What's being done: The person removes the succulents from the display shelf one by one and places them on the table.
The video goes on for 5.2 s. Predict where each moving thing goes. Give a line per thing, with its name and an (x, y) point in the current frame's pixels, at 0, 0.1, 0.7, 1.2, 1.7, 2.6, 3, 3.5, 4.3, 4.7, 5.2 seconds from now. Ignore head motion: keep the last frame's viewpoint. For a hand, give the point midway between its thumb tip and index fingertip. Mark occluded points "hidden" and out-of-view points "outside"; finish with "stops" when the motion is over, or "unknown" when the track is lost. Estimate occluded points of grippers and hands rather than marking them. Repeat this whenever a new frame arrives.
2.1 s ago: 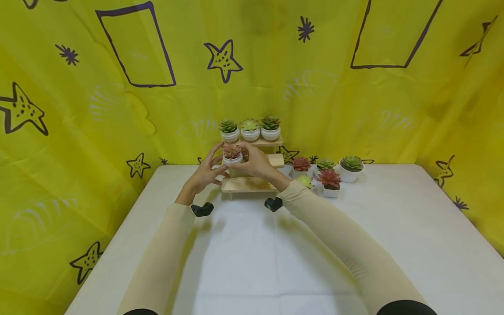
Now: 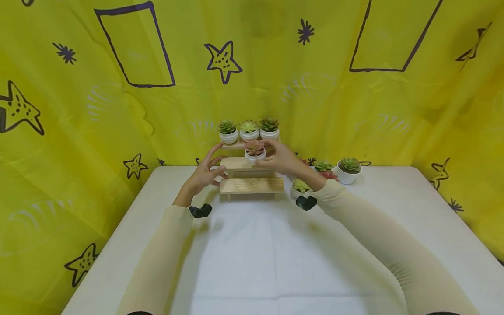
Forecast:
pink succulent in white pot: (254, 151) (259, 151) (282, 150) (303, 153) (328, 159) (350, 171) (353, 182) (351, 186) stops
right hand: (259, 154) (263, 153) (288, 151) (309, 154) (334, 160) (357, 175) (359, 182) stops

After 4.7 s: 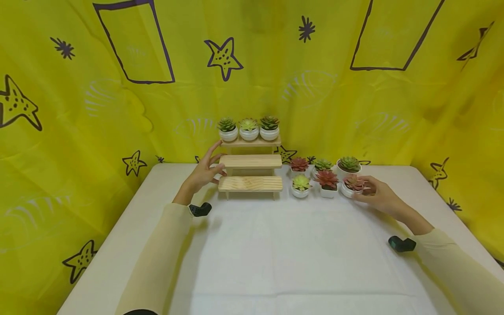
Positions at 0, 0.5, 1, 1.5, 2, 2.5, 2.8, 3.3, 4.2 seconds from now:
right hand: (358, 187) (358, 185) (360, 174) (354, 154) (339, 146) (315, 137) (303, 134) (284, 133) (274, 130)

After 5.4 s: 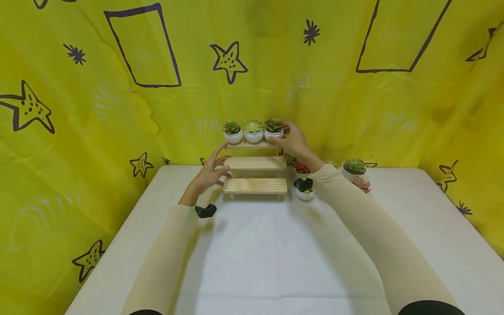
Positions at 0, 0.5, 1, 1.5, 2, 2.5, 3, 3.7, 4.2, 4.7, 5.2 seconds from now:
green and brown succulent in white pot: (274, 130) (274, 130) (278, 129) (286, 136) (300, 156) (309, 172) (310, 190) (307, 204) (309, 207) stops
right hand: (279, 132) (280, 131) (284, 130) (292, 138) (307, 156) (317, 175) (318, 192) (314, 205) stops

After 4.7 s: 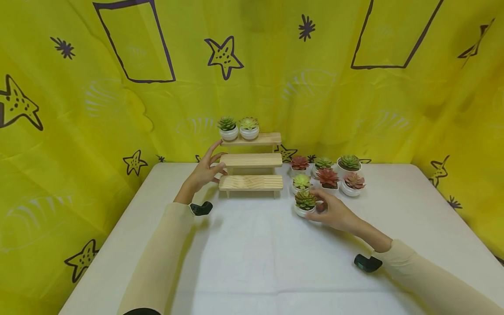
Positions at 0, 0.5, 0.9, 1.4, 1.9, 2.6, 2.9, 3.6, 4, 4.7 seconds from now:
right hand: (311, 204) (311, 201) (311, 193) (301, 174) (292, 158) (272, 140) (263, 135) (256, 129) stops

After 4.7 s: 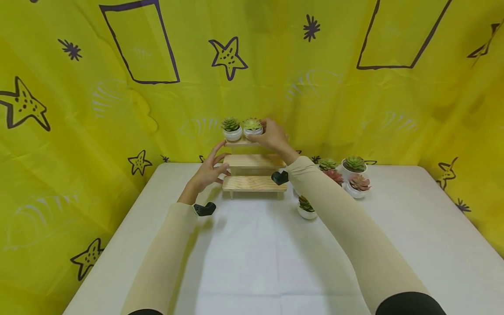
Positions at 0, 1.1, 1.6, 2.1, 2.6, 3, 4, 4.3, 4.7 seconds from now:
pale green succulent in white pot: (253, 129) (256, 130) (267, 134) (281, 147) (308, 165) (322, 174) (334, 195) (334, 198) (334, 202)
right hand: (257, 130) (260, 132) (273, 135) (288, 149) (316, 167) (329, 175) (342, 197) (343, 199) (343, 203)

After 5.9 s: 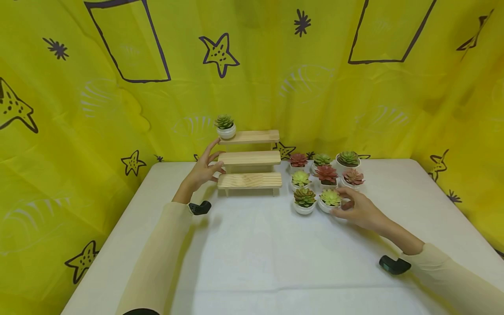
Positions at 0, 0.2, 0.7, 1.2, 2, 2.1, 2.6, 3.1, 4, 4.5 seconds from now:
right hand: (336, 202) (336, 202) (337, 200) (341, 197) (329, 172) (325, 169) (297, 150) (274, 140) (240, 126) (232, 127)

